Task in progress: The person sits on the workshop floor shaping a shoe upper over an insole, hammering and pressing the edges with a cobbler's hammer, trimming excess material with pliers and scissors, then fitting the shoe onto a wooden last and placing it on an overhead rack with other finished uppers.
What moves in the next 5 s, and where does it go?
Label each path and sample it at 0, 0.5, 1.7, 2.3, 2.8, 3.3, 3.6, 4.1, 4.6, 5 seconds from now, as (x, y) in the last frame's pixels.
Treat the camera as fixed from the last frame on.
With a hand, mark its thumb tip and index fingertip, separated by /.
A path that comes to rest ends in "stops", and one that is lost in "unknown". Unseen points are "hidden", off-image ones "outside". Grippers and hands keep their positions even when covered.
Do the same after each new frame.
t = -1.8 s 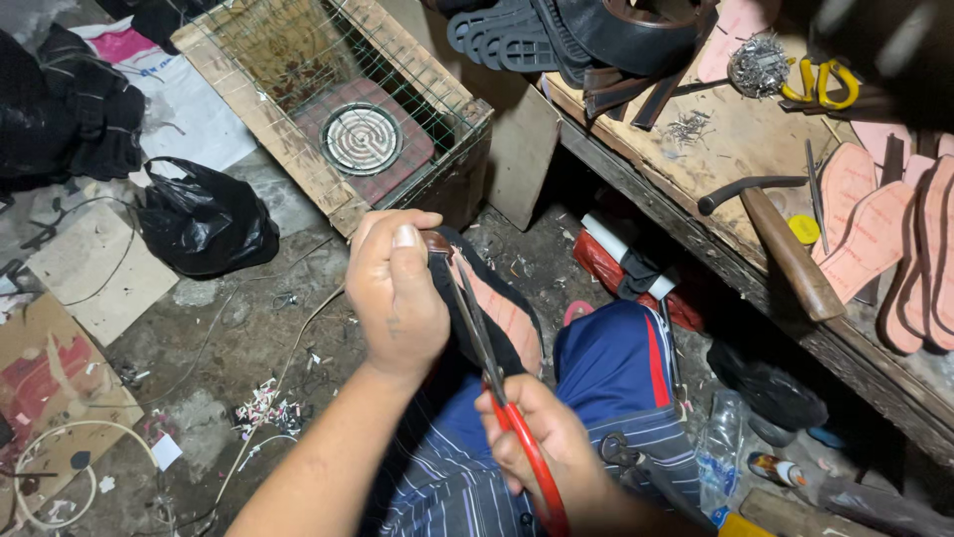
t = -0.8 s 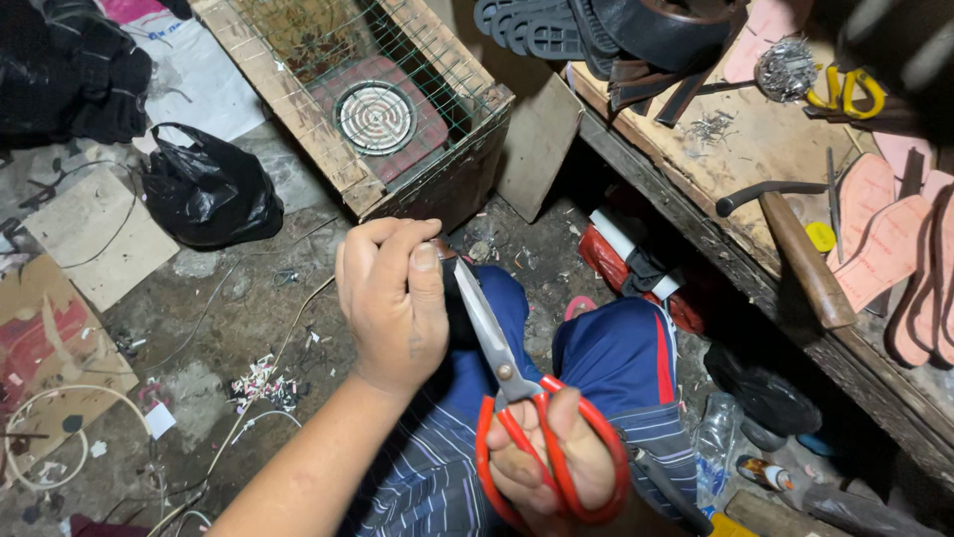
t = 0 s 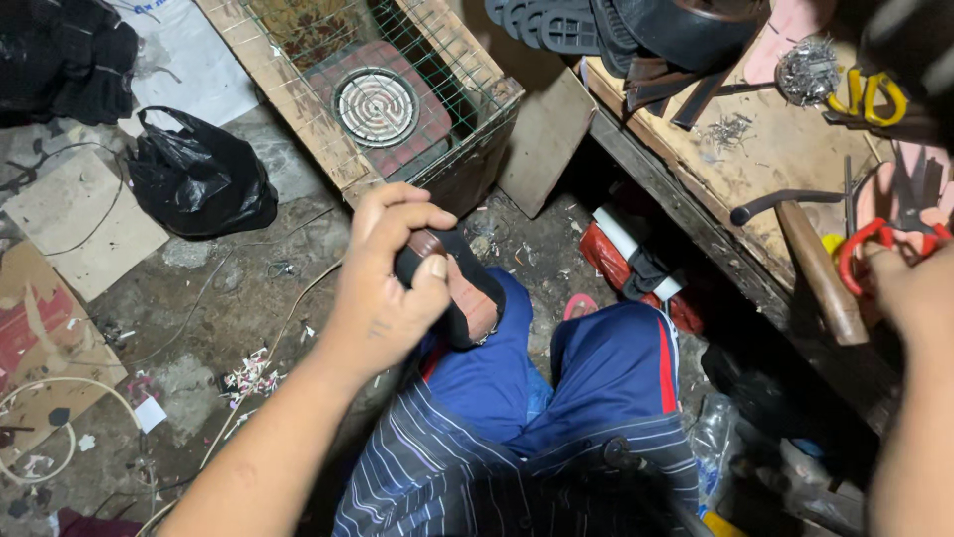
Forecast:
black shoe on wooden last: (456, 289) (548, 291) (539, 344) (537, 343) (542, 339) (537, 341) (537, 341) (535, 339) (536, 347) (582, 344)
wooden-handled cobbler's hammer: (812, 261) (820, 248) (770, 404) (763, 407) outside (714, 433) (792, 490) (707, 397) (788, 429) outside
left hand: (439, 270)/(441, 219) (565, 318)/(597, 236) (596, 398)/(609, 331) (596, 389)/(626, 335) (599, 387)/(599, 323) (597, 391)/(597, 324) (592, 390)/(592, 320) (592, 383)/(595, 306) (585, 391)/(622, 328) (581, 384)/(592, 302)
right hand: (866, 246)/(921, 247) (783, 281)/(835, 263) (698, 381)/(693, 406) (678, 380)/(674, 409) (744, 489)/(766, 466) (674, 455)/(694, 445) (686, 450)/(702, 443) (676, 452)/(697, 435) (718, 475)/(721, 460) (754, 515)/(784, 447)

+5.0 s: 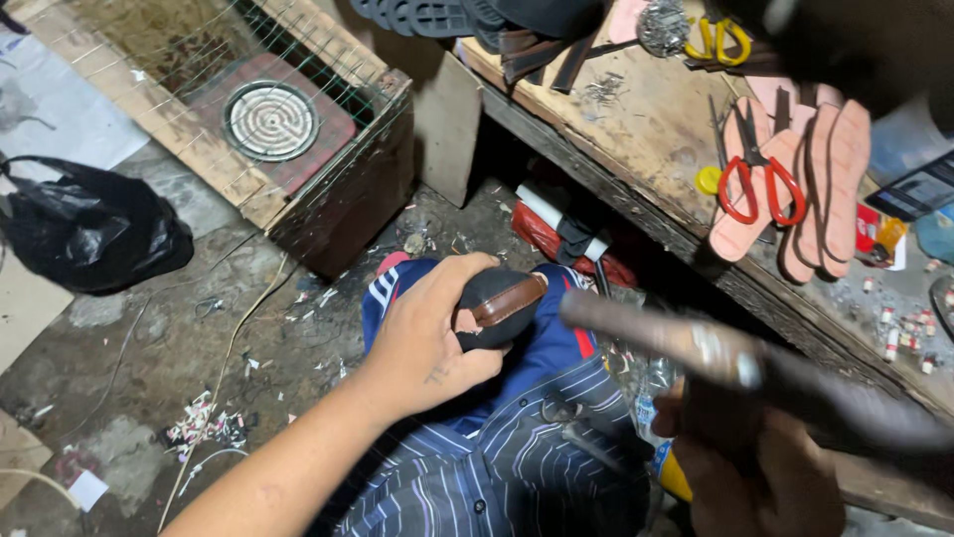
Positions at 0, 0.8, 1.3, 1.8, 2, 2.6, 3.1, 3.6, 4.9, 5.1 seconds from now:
black shoe on wooden last: (492, 309) (411, 329) (404, 302) (440, 315) (440, 317) (477, 304) (475, 304) (478, 306) (479, 303) (489, 312)
wooden-handled cobbler's hammer: (723, 403) (615, 343) (571, 327) (466, 334) (549, 310) (631, 342) (576, 320) (586, 312) (600, 332) (625, 305)
left hand: (499, 346)/(493, 267) (429, 372)/(409, 276) (291, 255)/(318, 258) (337, 274)/(361, 279) (375, 300)/(377, 285) (481, 315)/(469, 280) (488, 321)/(469, 284) (483, 323)/(465, 293) (488, 315)/(459, 297) (479, 346)/(478, 304)
right hand: (670, 428)/(685, 362) (609, 394)/(623, 325) (537, 381)/(547, 334) (479, 373)/(490, 340) (552, 355)/(564, 313) (614, 380)/(633, 334) (572, 345)/(588, 299) (587, 345)/(601, 301) (608, 357)/(626, 313) (622, 343)/(639, 294)

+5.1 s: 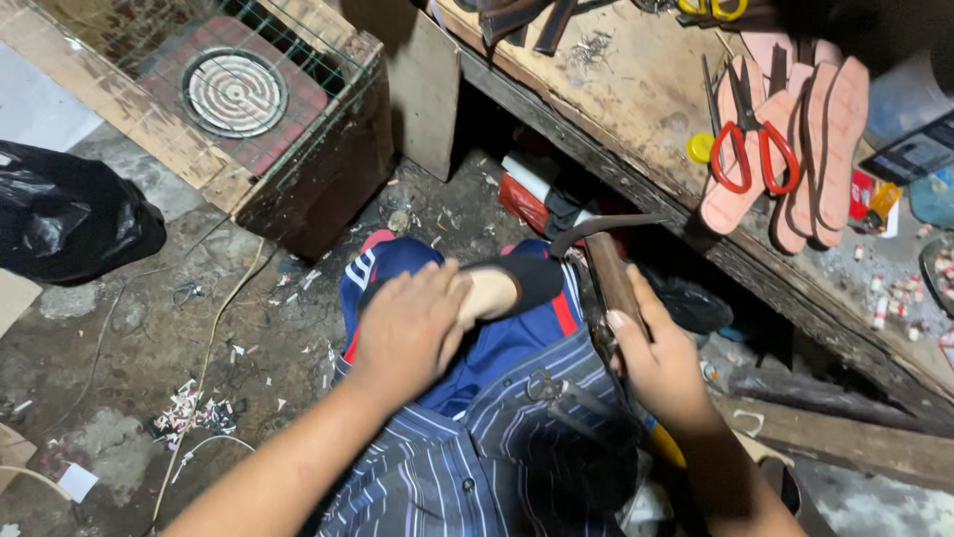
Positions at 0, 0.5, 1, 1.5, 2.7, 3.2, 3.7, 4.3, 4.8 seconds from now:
black shoe on wooden last: (474, 292) (465, 307) (463, 285) (463, 262) (469, 293) (457, 273) (314, 285) (383, 269) (400, 287)
wooden-handled cobbler's hammer: (614, 280) (609, 298) (627, 328) (594, 318) (604, 322) (778, 158) (783, 174) stops
grey-handled pincers: (574, 406) (574, 406) (574, 406) (574, 406) (574, 406) (574, 406) (570, 396) (464, 369) (448, 384)
left hand: (465, 327)/(463, 285) (457, 345)/(467, 305) (470, 281)/(445, 257) (479, 230)/(449, 232) (481, 295)/(442, 284) (416, 296)/(410, 266) (290, 248)/(322, 238) (347, 245)/(413, 210) (365, 272)/(437, 249)
right hand: (612, 319)/(629, 269) (619, 337)/(627, 284) (612, 365)/(632, 319) (584, 356)/(613, 311) (599, 355)/(623, 307) (753, 196)/(798, 163) (578, 419)/(577, 367) (485, 375)/(461, 342) (456, 360)/(425, 357)

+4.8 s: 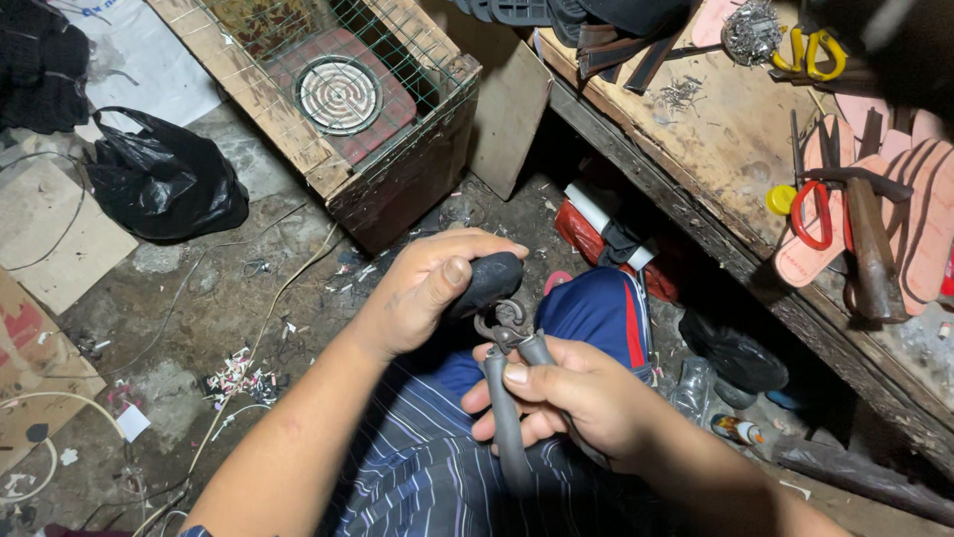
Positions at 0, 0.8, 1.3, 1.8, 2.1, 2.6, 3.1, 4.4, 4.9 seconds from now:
black shoe on wooden last: (480, 286) (460, 261) (401, 232) (420, 276) (434, 317) (434, 344) (442, 341) (469, 347) (469, 347)
grey-handled pincers: (522, 380) (496, 331) (711, 175) (720, 169) stops
black strap with brown edging: hidden hidden hidden hidden hidden hidden (750, 30) (321, 179) (337, 156)
left hand: (459, 266)/(514, 257) (454, 242)/(487, 222) (368, 168)/(398, 163) (350, 215)/(418, 208) (395, 235)/(435, 243) (432, 276)/(434, 258) (447, 272)/(434, 239) (317, 172)/(322, 174) (302, 127)/(314, 134)
right hand: (516, 366)/(481, 360) (474, 319)/(463, 340) (696, 192)/(730, 178) (529, 300)/(499, 293) (465, 393)/(457, 348) (606, 140)/(620, 115) (760, 41)/(776, 25) (643, 307)/(647, 297) (642, 305)/(647, 299)

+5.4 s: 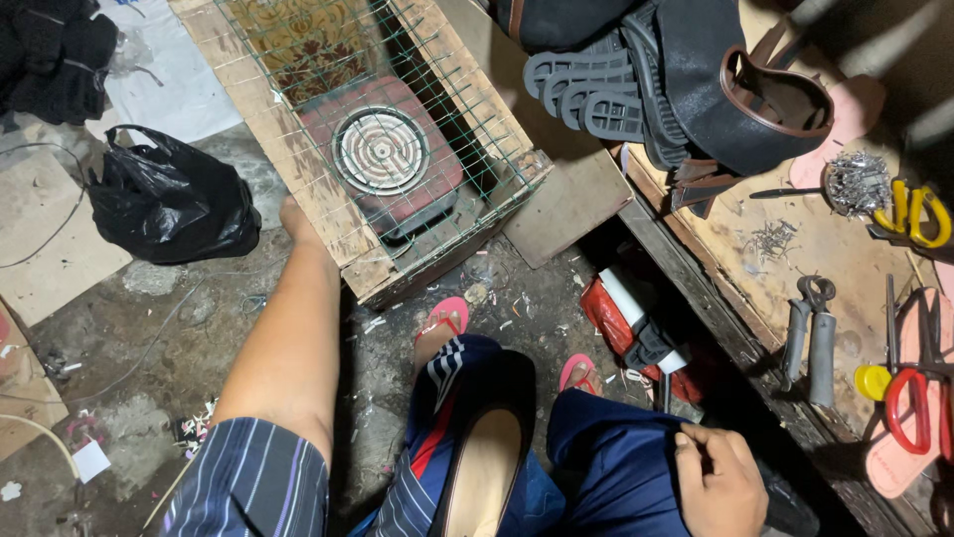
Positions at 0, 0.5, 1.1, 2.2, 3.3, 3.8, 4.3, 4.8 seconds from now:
black shoe on wooden last: (489, 455) (489, 455) (489, 455) (489, 455) (489, 455) (535, 488) (557, 416) (551, 430)
black strap with brown edging: (337, 189) (302, 172) (210, 236) (477, 443) (515, 515) outside (539, 464) (562, 482)
left hand: (297, 177)/(318, 169) (296, 159)/(314, 159) (195, 226)/(212, 233) (415, 420)/(429, 406) (462, 480)/(487, 492) (496, 498)/(579, 533) (548, 487)/(537, 372) (564, 503)/(580, 407)
right hand: (681, 436)/(686, 428) (681, 436)/(686, 429) (679, 433)/(685, 428) (569, 496)/(570, 512) (578, 529)/(553, 532) outside/(569, 511) (557, 533)/(551, 468) (584, 434)/(584, 418)

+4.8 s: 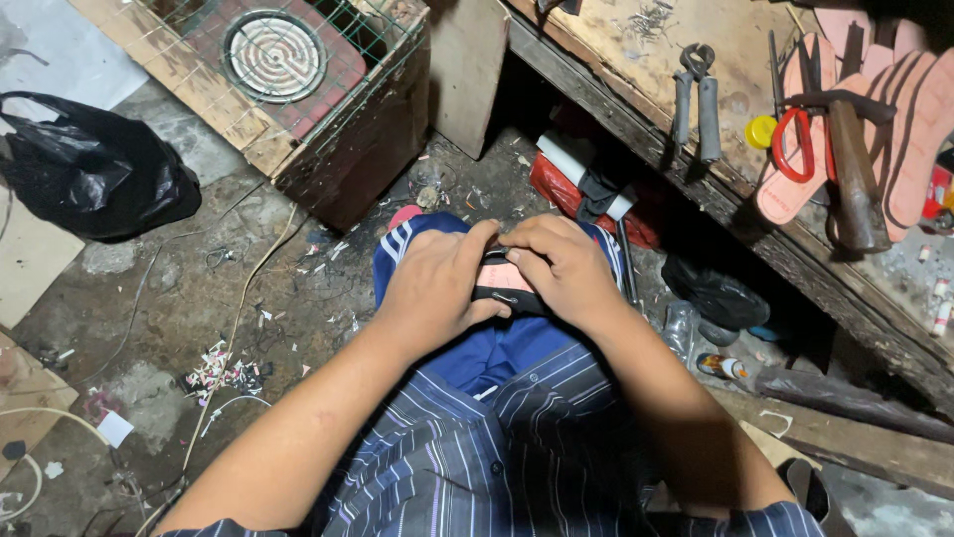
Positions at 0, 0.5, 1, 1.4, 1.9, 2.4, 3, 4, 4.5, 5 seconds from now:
black shoe on wooden last: (499, 277) (494, 274) (500, 267) (474, 268) (457, 283) (421, 268) (425, 255) (431, 269) (437, 279) (439, 289)
red-handled scissors: (805, 116) (805, 116) (805, 116) (805, 116) (805, 116) (805, 116) (822, 102) (507, 306) (527, 287) (537, 286)
wooden-handled cobbler's hammer: (853, 164) (853, 164) (853, 164) (853, 164) (853, 164) (932, 128) (930, 111) stops
black strap with brown edging: (499, 298) (494, 294) (509, 282) (515, 291) (481, 292) (432, 257) (448, 253) (459, 263) (455, 275) (455, 287)
left hand: (507, 318)/(492, 221) (504, 312)/(490, 244) (494, 298)/(492, 223) (489, 315)/(467, 233) (471, 310)/(465, 249) (414, 282)/(416, 231) (433, 272)/(417, 221) (446, 279)/(442, 240) (434, 291)/(436, 243) (435, 301)/(439, 247)
right hand: (513, 256)/(509, 241) (515, 256)/(505, 244) (506, 319)/(510, 237) (498, 318)/(509, 258) (668, 229)/(700, 198) (876, 166)/(916, 156) (827, 139)/(821, 143) (497, 342)/(493, 315) (519, 316)/(520, 297) (526, 319)/(529, 311)

